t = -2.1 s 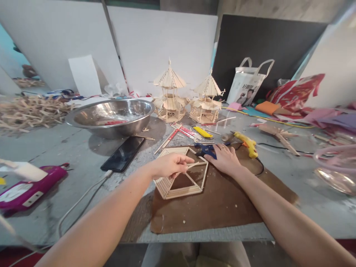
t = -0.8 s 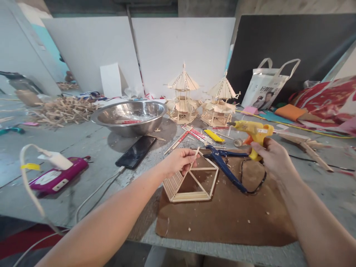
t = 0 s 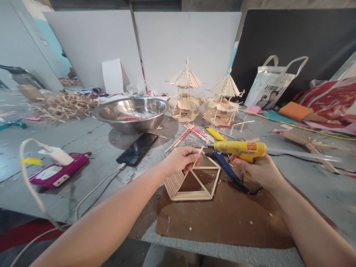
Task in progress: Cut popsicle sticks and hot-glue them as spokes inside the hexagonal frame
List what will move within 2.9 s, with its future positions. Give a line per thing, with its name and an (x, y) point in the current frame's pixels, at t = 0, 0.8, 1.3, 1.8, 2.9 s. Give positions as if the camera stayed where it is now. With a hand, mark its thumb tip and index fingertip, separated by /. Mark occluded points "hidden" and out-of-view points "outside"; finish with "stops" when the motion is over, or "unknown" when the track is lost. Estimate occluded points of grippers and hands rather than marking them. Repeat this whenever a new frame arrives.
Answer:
yellow hot glue gun: (243, 149) (242, 151) (241, 150) (242, 151) (233, 162)
short wooden stick: (197, 156) (198, 157) (198, 156) (198, 157) (190, 145)
left hand: (201, 156)/(201, 160) (202, 158)/(199, 164) (202, 158)/(198, 164) (201, 158)/(199, 164) (195, 145)/(191, 148)
right hand: (234, 161)/(233, 159) (232, 162)/(232, 157) (232, 161)/(232, 156) (232, 162)/(233, 158) (225, 173)/(226, 166)

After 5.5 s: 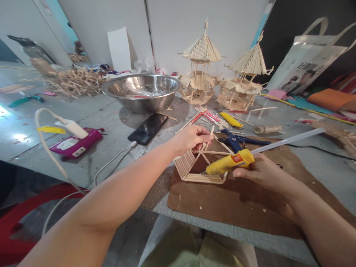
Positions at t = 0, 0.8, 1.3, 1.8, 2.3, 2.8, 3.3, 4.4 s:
yellow hot glue gun: (233, 162) (257, 153) (264, 149) (263, 149) (261, 149) stops
short wooden stick: (210, 136) (207, 156) (204, 170) (204, 171) (202, 173) stops
left hand: (213, 139)/(212, 142) (214, 156)/(210, 156) (206, 172)/(206, 171) (207, 174)/(208, 173) (203, 174)/(206, 175) (203, 174)/(206, 176) (203, 174)/(206, 176) (202, 172)/(206, 172)
right hand: (232, 172)/(227, 169) (254, 165)/(255, 166) (259, 158)/(260, 160) (258, 160)/(259, 159) stops

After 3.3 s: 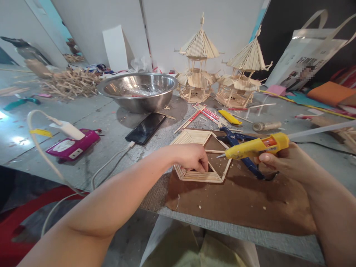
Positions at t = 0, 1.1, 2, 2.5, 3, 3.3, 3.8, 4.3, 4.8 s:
yellow hot glue gun: (260, 147) (259, 147) (259, 147) (259, 146) (260, 144) (277, 126) (287, 126) (289, 131) (285, 133)
left hand: (202, 173)/(205, 175) (201, 171)/(205, 171) (192, 170)/(200, 174) (192, 170)/(200, 174) (196, 168)/(203, 170) (211, 148)/(209, 150) (207, 140)/(201, 142) (204, 139)/(200, 142) (203, 139)/(200, 143)
right hand: (257, 158)/(258, 159) (256, 159)/(257, 159) (256, 157)/(258, 160) (256, 159)/(259, 159) (256, 153)/(258, 156) (271, 128)/(267, 138) (282, 128)/(283, 131) (280, 135)/(282, 142) (283, 133)/(290, 140)

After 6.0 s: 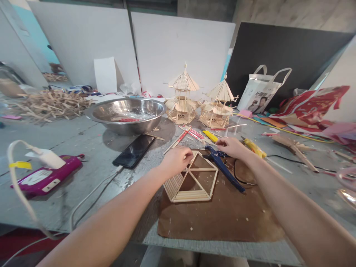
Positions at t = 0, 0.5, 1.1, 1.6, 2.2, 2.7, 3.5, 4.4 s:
long wooden stick: hidden hidden hidden hidden hidden (198, 120) (237, 152) (228, 142)
red and clear stick wrapper: (181, 137) (181, 137) (181, 137) (174, 145) (176, 140) (189, 128) (215, 158) (194, 144)
left hand: (191, 156)/(191, 158) (193, 156)/(192, 152) (176, 147)/(177, 146) (168, 151)/(167, 151) (165, 148)/(163, 149) (180, 143)/(176, 131) (206, 164)/(200, 172) (184, 146)/(180, 152)
right hand: (219, 148)/(216, 147) (217, 152)/(214, 151) (204, 141)/(201, 141) (178, 147)/(175, 145) (183, 145)/(178, 145) (198, 125)/(193, 125) (224, 153)/(218, 155) (247, 142)/(246, 144)

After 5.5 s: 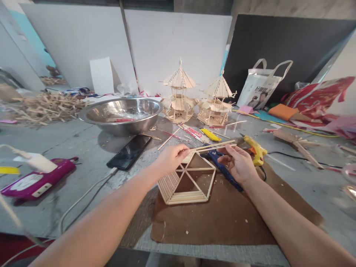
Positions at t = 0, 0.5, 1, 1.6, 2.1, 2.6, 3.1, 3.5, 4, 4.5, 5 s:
long wooden stick: (214, 148) (210, 157) (208, 161) (202, 171) (197, 189) stops
long wooden stick: (210, 145) (175, 136) (168, 139) stops
left hand: (189, 152)/(188, 156) (173, 141)/(172, 132) (196, 167)/(195, 169) (198, 177)/(191, 182) (194, 183)/(194, 183) (191, 192)/(192, 193) (190, 192)/(192, 191) (191, 192)/(191, 191) (189, 193)/(187, 194) stops
right hand: (227, 146)/(225, 148) (227, 150)/(226, 150) (224, 153)/(224, 149) (210, 181)/(208, 185) (211, 186)/(209, 191) (209, 187)/(208, 192) (207, 189)/(204, 194) stops

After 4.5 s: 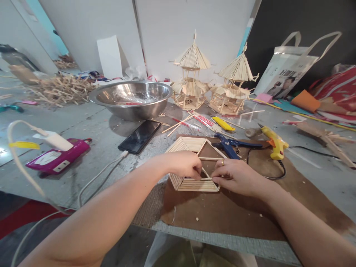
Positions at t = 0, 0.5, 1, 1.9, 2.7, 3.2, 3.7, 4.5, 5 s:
blue-handled cutter: (229, 146) (229, 146) (229, 146) (229, 146) (232, 145) (255, 115) (241, 128) (225, 143) (220, 146)
long wooden stick: (206, 179) (206, 179) (206, 178) (214, 158) (220, 124) (221, 116) (243, 128) (227, 107) (236, 126)
left hand: (199, 180)/(196, 180) (198, 180)/(195, 180) (200, 179)/(196, 180) (209, 159)/(207, 163) (203, 136)/(204, 143) (203, 134)/(205, 138) (217, 145)/(217, 153) (204, 131)/(204, 138) (208, 142)/(205, 150)
right hand: (215, 179)/(213, 183) (215, 178)/(213, 184) (216, 178)/(214, 183) (221, 160)/(217, 160) (234, 151)/(239, 153) (251, 142)/(251, 139) unknown

